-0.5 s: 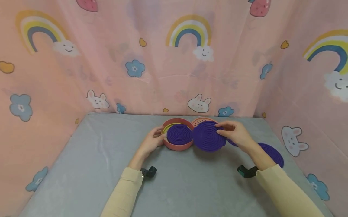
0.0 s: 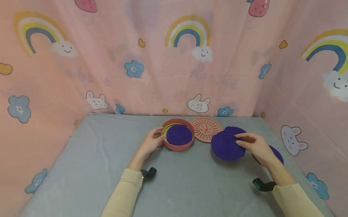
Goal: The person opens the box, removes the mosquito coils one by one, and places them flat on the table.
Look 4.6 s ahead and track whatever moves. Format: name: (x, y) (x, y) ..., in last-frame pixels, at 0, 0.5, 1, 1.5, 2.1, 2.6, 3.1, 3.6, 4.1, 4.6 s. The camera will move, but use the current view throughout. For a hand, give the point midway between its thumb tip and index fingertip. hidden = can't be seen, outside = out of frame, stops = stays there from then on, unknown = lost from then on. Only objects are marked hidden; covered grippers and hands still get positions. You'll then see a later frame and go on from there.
purple mosquito coil: (228, 146) (234, 155) (237, 157) stops
right hand: (239, 138) (244, 146) (247, 150) (251, 150) (246, 143) (226, 136) (207, 132) (197, 132) stops

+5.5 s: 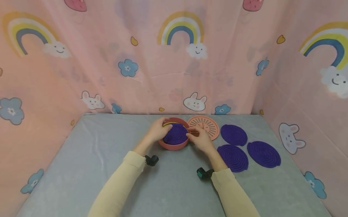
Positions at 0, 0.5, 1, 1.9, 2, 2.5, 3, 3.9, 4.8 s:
purple mosquito coil: (175, 134) (175, 134) (176, 133) (175, 133) (175, 133) (169, 128) (157, 123) (122, 127) (110, 139)
left hand: (176, 122) (180, 124) (179, 125) (177, 127) (177, 126) (170, 122) (158, 117) (122, 122) (108, 134)

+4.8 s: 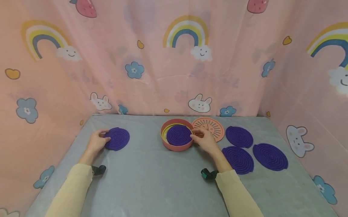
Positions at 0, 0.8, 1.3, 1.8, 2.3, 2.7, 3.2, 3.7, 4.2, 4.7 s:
purple mosquito coil: (179, 135) (179, 135) (179, 135) (179, 135) (179, 135) (179, 134) (180, 134) (180, 133) (179, 132) (176, 127)
left hand: (115, 134) (134, 124) (153, 122) (173, 120) (181, 122) (183, 125) (184, 125) (184, 127) (183, 126) (178, 120)

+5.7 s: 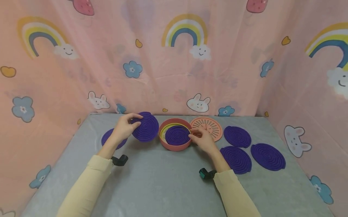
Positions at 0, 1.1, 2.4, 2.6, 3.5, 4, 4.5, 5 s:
purple mosquito coil: (145, 127) (144, 136) stops
left hand: (147, 120) (145, 129) (163, 120) (168, 120) (183, 124) (182, 123) (181, 126) (181, 127)

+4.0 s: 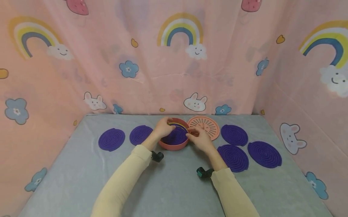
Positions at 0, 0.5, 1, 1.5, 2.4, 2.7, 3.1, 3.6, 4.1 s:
purple mosquito coil: (175, 134) (175, 133) (176, 132) (170, 128) (139, 129) (128, 136) (121, 149) (122, 157) (122, 158)
left hand: (179, 123) (178, 125) (178, 126) (171, 120) (139, 120) (128, 128) (122, 141) (124, 151) (120, 151)

